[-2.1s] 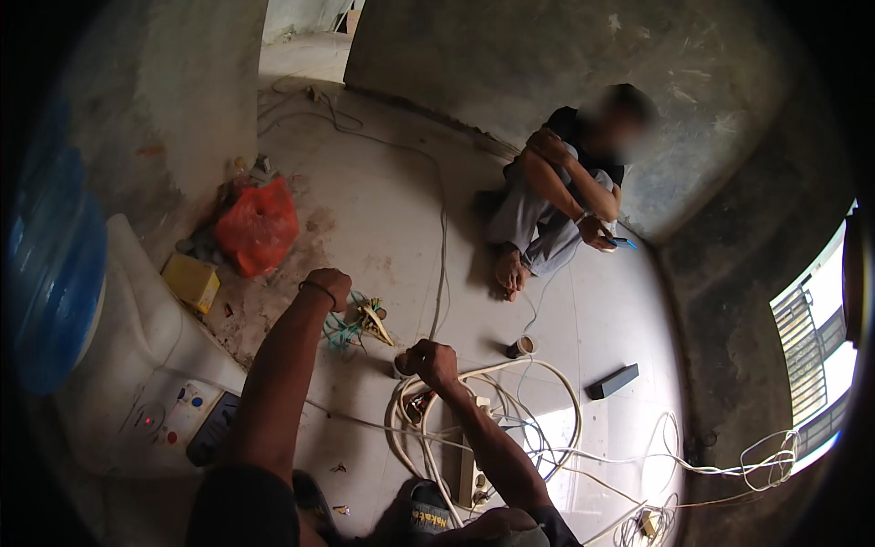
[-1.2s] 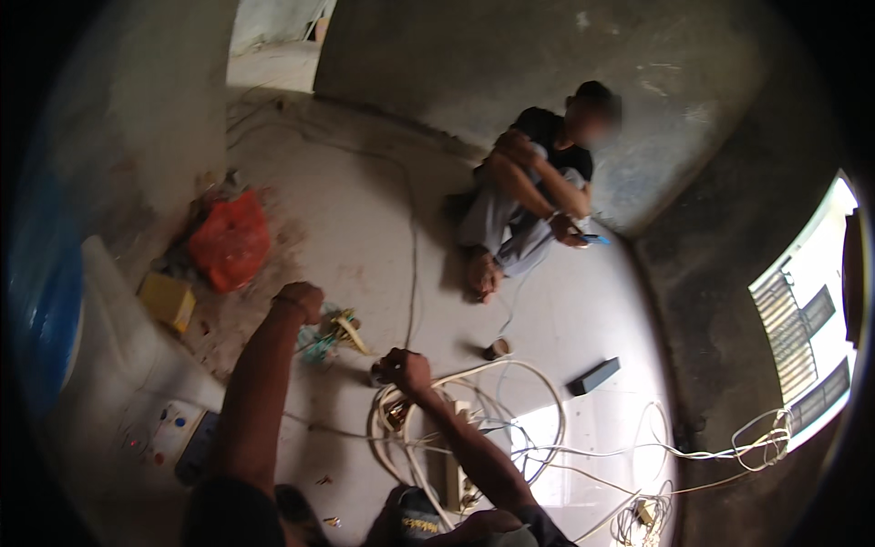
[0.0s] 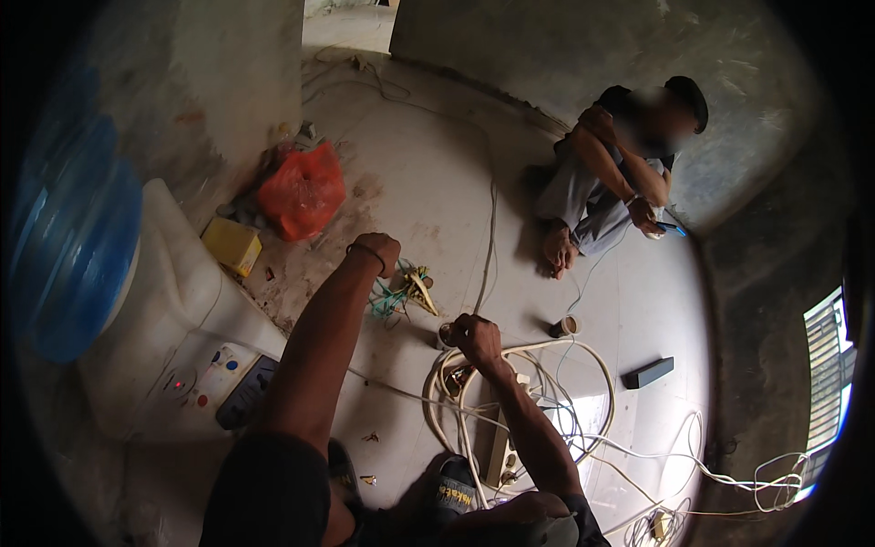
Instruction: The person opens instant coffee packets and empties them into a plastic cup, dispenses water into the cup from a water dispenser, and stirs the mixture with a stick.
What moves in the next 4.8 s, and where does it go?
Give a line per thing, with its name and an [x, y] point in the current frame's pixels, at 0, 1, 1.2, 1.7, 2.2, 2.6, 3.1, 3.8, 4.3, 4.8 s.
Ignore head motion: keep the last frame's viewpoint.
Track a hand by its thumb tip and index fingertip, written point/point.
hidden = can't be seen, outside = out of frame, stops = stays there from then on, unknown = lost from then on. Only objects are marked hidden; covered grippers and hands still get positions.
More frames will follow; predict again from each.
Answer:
right hand: [450, 331]/[459, 328] [454, 327]/[459, 325] [453, 329]/[458, 328] [452, 329]/[459, 330] [452, 328]/[459, 326] [455, 329]/[461, 329] [481, 319]/[478, 318] [459, 324]/[462, 326] stops

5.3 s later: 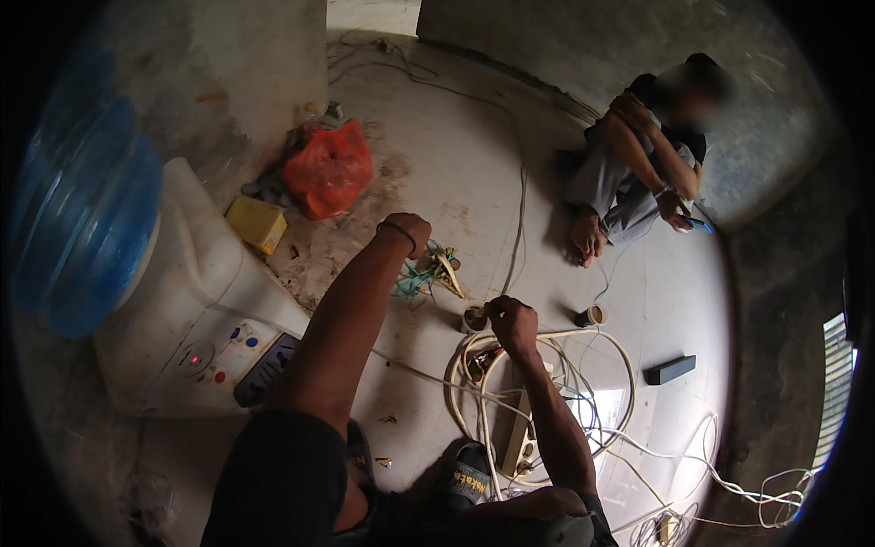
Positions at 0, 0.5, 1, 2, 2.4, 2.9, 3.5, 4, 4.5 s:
rolled coffee packet stirring stick: [480, 313] [488, 307] [487, 310] [493, 301] [505, 301] [598, 294] [597, 312] stops
left hand: [408, 249]/[404, 248] [414, 253]/[413, 247] [414, 251]/[414, 246] [409, 249]/[407, 245] [405, 252]/[410, 243] [395, 252]/[398, 243] [401, 269]/[406, 252] stops
right hand: [491, 309]/[490, 308] [509, 299]/[508, 300] [507, 302]/[506, 304] [520, 304]/[521, 303] [533, 305]/[536, 305] [621, 300]/[618, 298] [603, 305]/[606, 311] stops

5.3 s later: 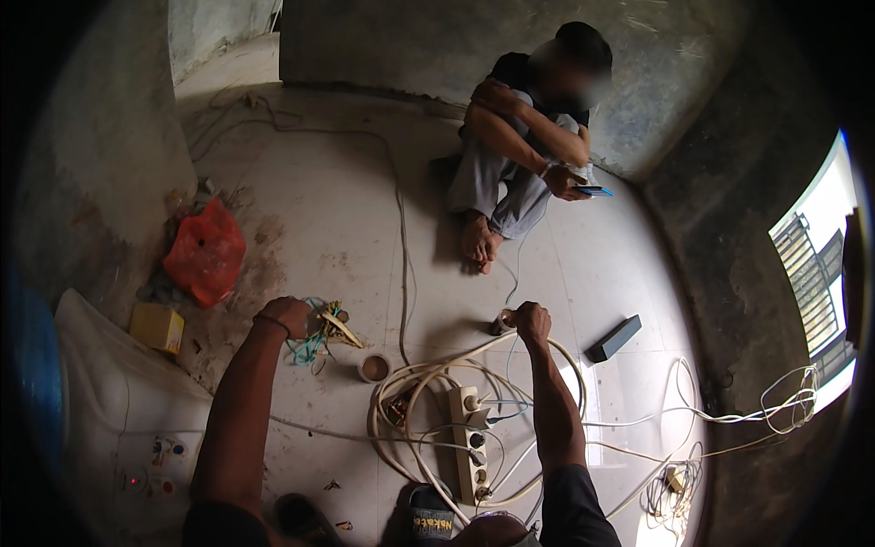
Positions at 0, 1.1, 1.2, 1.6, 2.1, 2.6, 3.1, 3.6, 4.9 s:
rolled coffee packet stirring stick: [511, 317] [511, 316] [514, 316] [511, 318] [514, 314] [507, 315] [508, 316] [515, 317] [536, 298]
right hand: [515, 312]/[520, 315] [518, 309]/[522, 313] [519, 310]/[524, 314] [516, 314]/[521, 317] [515, 308]/[521, 311] [516, 309]/[521, 314] [515, 313]/[520, 313] [518, 309]/[523, 311] [551, 287]/[551, 290]

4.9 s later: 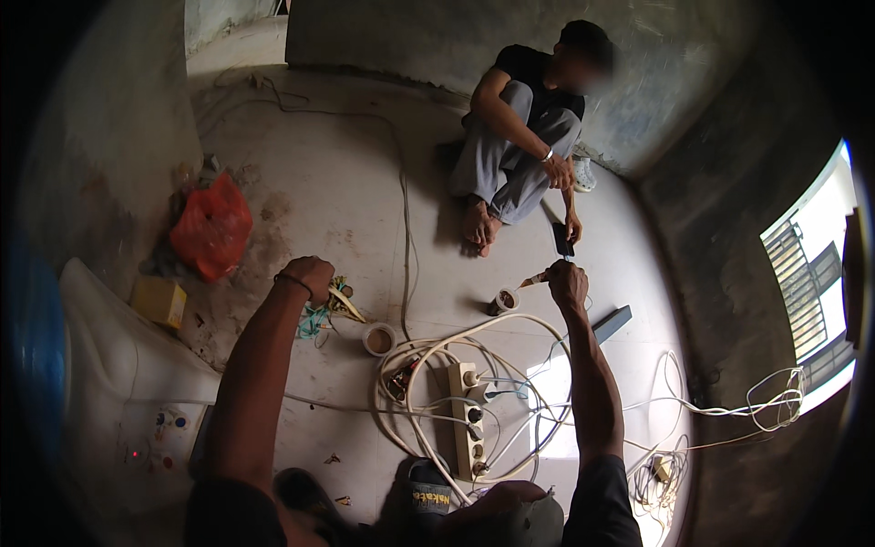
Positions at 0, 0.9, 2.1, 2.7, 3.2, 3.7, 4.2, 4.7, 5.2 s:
clear plastic cup of coffee: [379, 339] [379, 339] [384, 340] [386, 319] [362, 306] [372, 285] [423, 226] hidden hidden
rolled coffee packet stirring stick: [536, 279] [482, 317] [369, 380] [369, 380] [369, 380] [369, 380] [369, 380] hidden hidden
left hand: [318, 300]/[323, 282] [297, 294]/[301, 282] [373, 358]/[399, 319] [383, 338]/[392, 301] [355, 328]/[365, 291] [361, 308]/[376, 270] [413, 275]/[416, 215] unknown
right hand: [549, 270]/[549, 274] [519, 310]/[510, 312] [568, 488]/[541, 458] [516, 514]/[512, 471] [529, 517]/[514, 497] [535, 505]/[511, 493] [529, 537]/[506, 525] outside [636, 473]/[627, 468]

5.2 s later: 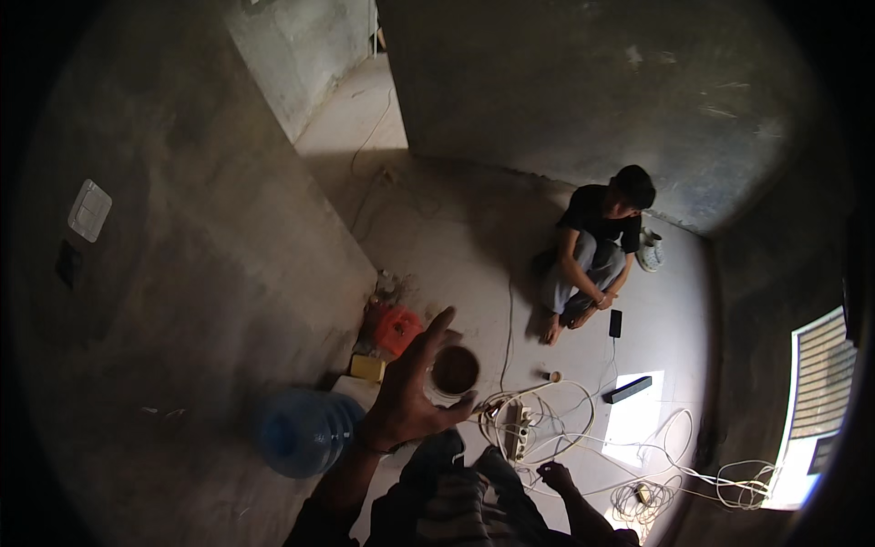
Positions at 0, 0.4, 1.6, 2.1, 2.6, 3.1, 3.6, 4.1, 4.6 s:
clear plastic cup of coffee: [453, 372] [419, 256] [474, 69] [406, 64] [377, 64] [369, 72] [368, 72] [362, 79] [399, 83]
left hand: [470, 394]/[447, 309] [443, 330]/[428, 164] [479, 92]/[464, 47] [405, 78]/[408, 49] [380, 74]/[376, 52] [375, 79]/[375, 66] [372, 78]/[372, 61] [367, 89]/[362, 62] [403, 95]/[398, 63]
right hand: [533, 472]/[539, 471] [519, 448]/[522, 446] [537, 301]/[541, 305] [475, 278]/[479, 283] [475, 263]/[483, 268] [468, 263]/[473, 266] [473, 256]/[484, 265] [454, 248]/[464, 242] [494, 308]/[499, 310]

